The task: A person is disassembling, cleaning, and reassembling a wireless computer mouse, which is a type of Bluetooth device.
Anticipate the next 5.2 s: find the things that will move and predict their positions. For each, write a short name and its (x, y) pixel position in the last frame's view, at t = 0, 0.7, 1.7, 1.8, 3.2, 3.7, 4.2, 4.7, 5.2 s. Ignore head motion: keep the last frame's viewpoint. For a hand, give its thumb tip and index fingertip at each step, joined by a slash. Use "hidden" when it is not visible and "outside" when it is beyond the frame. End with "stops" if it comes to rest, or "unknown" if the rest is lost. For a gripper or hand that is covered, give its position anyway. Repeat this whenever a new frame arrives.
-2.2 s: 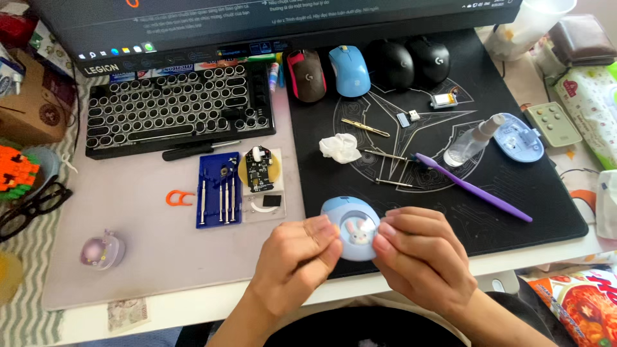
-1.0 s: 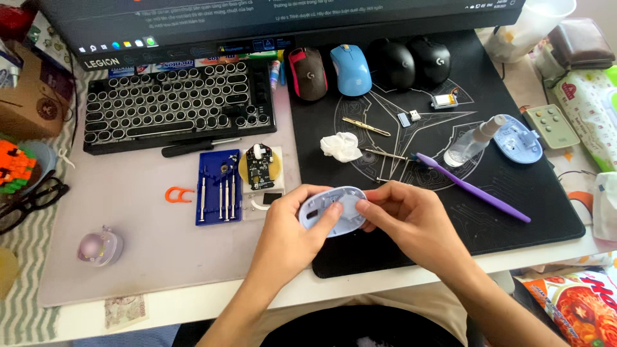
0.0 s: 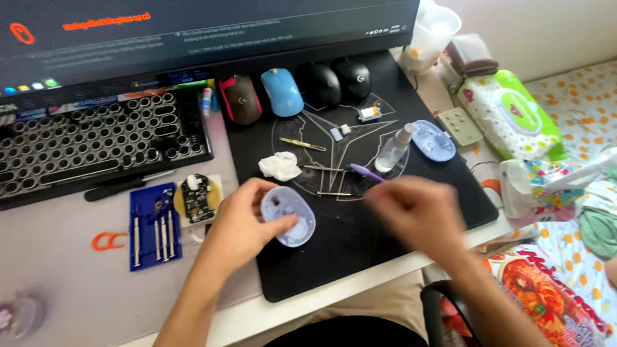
light blue mouse top shell: (288, 216) (283, 196) stops
purple toothbrush: (397, 187) (397, 187) (397, 187) (397, 187) (323, 246) (323, 247) (329, 243) (383, 183) (385, 186)
tiny clear plastic piece: hidden (412, 175) (296, 229) (297, 227) hidden hidden hidden (275, 213) (291, 205)
left hand: (295, 222)/(282, 193) (256, 185)/(267, 175) (295, 229)/(288, 208) (298, 231)/(294, 211) (281, 229)/(288, 219) (274, 227)/(277, 217) (276, 229)/(277, 221) (270, 221)/(270, 213) (311, 250)/(316, 242)
right hand: (370, 201)/(367, 201) (417, 182)/(419, 183) (325, 233)/(316, 228) (322, 237)/(315, 225) (320, 253)/(336, 261) (319, 252)/(339, 266) (323, 245)/(338, 252) (373, 182)/(381, 177) (314, 255)/(310, 230)

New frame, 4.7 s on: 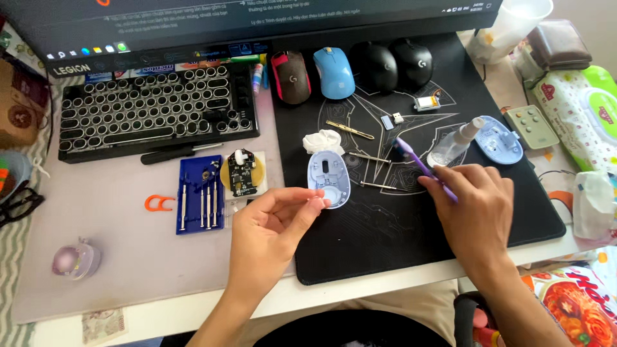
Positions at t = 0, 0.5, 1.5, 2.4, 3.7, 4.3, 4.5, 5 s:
light blue mouse top shell: (329, 178) (329, 178) (340, 175) (315, 127) (328, 132) stops
tiny clear plastic piece: (323, 198) (340, 192) (373, 180) (338, 140) (332, 138) (331, 137) stops
left hand: (318, 205)/(318, 198) (358, 241)/(365, 234) (346, 183)/(338, 160) (306, 130)/(311, 105) (329, 157)/(321, 109) (327, 153)/(320, 109) (327, 154)/(322, 111) (323, 146)/(323, 112)
right hand: (425, 178)/(434, 174) (360, 246)/(359, 220) (378, 181)/(377, 170) (343, 133)/(346, 124) (332, 137)/(342, 131) (334, 134)/(342, 128) (335, 132)/(341, 126) (337, 129)/(338, 124)

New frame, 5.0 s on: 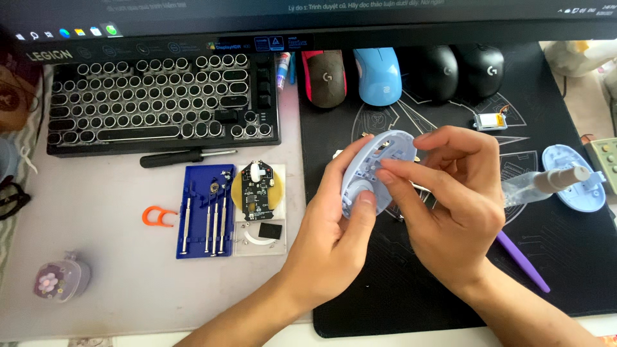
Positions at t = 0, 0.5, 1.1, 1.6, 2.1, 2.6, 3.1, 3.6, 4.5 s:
light blue mouse top shell: (377, 173) (372, 173) (363, 178) (340, 176) (321, 186) (334, 178) (369, 174) (361, 174) (360, 175)
tiny clear plastic piece: (377, 168) (379, 169) (393, 169) (378, 184) (371, 184) (370, 183) hidden hidden (370, 169)
left hand: (368, 192)/(370, 140) (364, 186)/(366, 141) (361, 177)/(369, 150) (343, 169)/(345, 151) (326, 178)/(333, 165) (333, 178)/(339, 158) (370, 186)/(370, 143) (360, 177)/(366, 146) (365, 177)/(360, 145)
right hand: (384, 162)/(389, 159) (389, 161)/(391, 164) (398, 164)/(407, 173) (391, 177)/(399, 181) (382, 178)/(389, 183) (380, 180)/(386, 183) (382, 171)/(389, 179) (376, 172)/(391, 168) (379, 168)/(383, 167)

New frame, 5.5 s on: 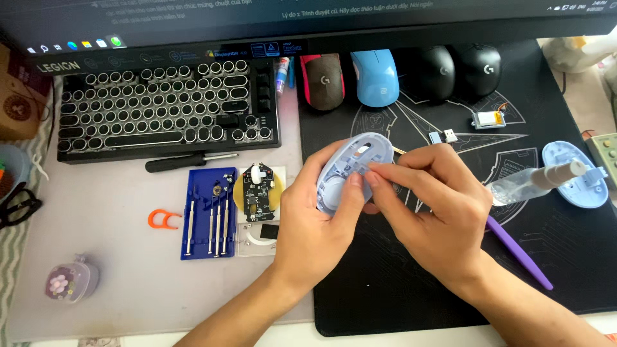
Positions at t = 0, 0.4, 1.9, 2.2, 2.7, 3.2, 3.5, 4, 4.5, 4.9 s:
light blue mouse top shell: (354, 173) (352, 172) (363, 163) (361, 162) (359, 158) (361, 160) (360, 161) (364, 175) (359, 165) (352, 160)
tiny clear plastic piece: (365, 170) (366, 171) (364, 162) (360, 165) (381, 151) (367, 156) (354, 166) hidden hidden hidden
clear plastic ring with tabs: hidden hidden hidden hidden hidden hidden hidden hidden (350, 181) (370, 245)
left hand: (360, 177)/(354, 144) (360, 179)/(350, 141) (355, 180)/(352, 132) (357, 182)/(351, 132) (358, 180)/(352, 130) (352, 191)/(354, 131) (351, 191)/(353, 133) (369, 194)/(373, 150) (364, 199)/(358, 139) (336, 177)/(349, 134)
right hand: (375, 166)/(377, 168) (376, 166)/(376, 162) (381, 169)/(383, 164) (382, 169)/(382, 163) (396, 160)/(394, 152) (378, 166)/(375, 154) (369, 174)/(355, 163) (376, 182)/(367, 183) (383, 174)/(383, 176) (385, 229)/(382, 230)

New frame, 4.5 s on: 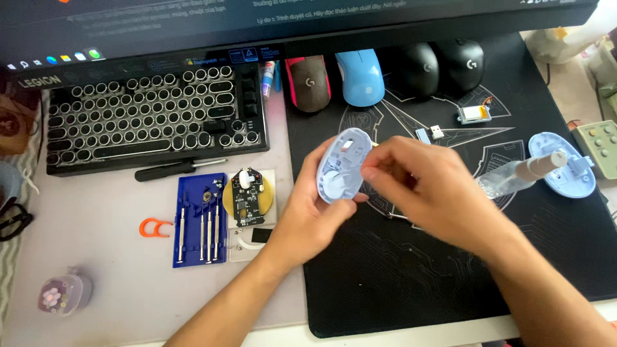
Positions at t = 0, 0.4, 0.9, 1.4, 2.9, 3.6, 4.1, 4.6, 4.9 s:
light blue mouse top shell: (344, 166) (338, 161) (339, 162) (343, 165) (353, 169) stops
tiny clear plastic piece: hidden hidden hidden hidden (351, 176) (351, 174) (358, 165) stops
clear plastic ring with tabs: (335, 183) (357, 246) stops
left hand: (351, 200)/(343, 141) (322, 179)/(334, 136) (328, 189)/(334, 136) (329, 194)/(339, 138) (354, 213)/(350, 141) (363, 220)/(353, 143) stops
right hand: (368, 175)/(368, 176) (373, 228)/(370, 229) (373, 182)/(362, 175) (368, 182)/(366, 171) (360, 177)/(357, 180) (359, 178)/(357, 179) (364, 164)/(364, 170) stops

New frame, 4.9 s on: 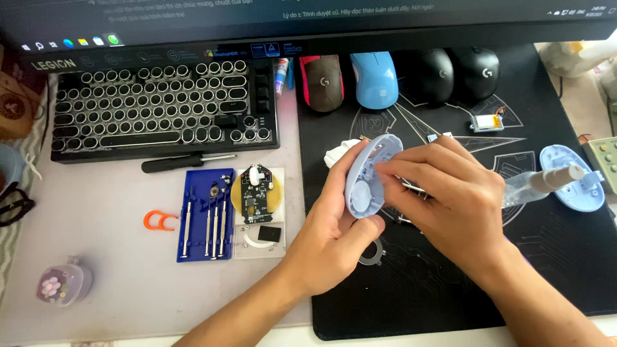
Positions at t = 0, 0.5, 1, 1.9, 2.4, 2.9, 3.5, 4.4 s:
light blue mouse top shell: (371, 175) (370, 180) (353, 177) (322, 151) (318, 146) (367, 163) (370, 163) (346, 159)
clear plastic ring with tabs: (369, 250) (369, 250) (369, 250) (369, 250) (362, 255) (365, 187) (370, 186) (348, 178)
left hand: (377, 220)/(368, 144) (368, 190)/(372, 151) (347, 180)/(353, 150) (323, 155)/(326, 126) (288, 156)/(310, 122) (331, 177)/(358, 139) (353, 189)/(371, 140) (347, 172)/(341, 138)
right hand: (381, 165)/(381, 169) (375, 176)/(373, 176) (371, 177)/(382, 171) (376, 198)/(384, 182) (363, 257)/(367, 242) (381, 180)/(389, 157) (379, 169)/(387, 171) (359, 197)/(372, 144)

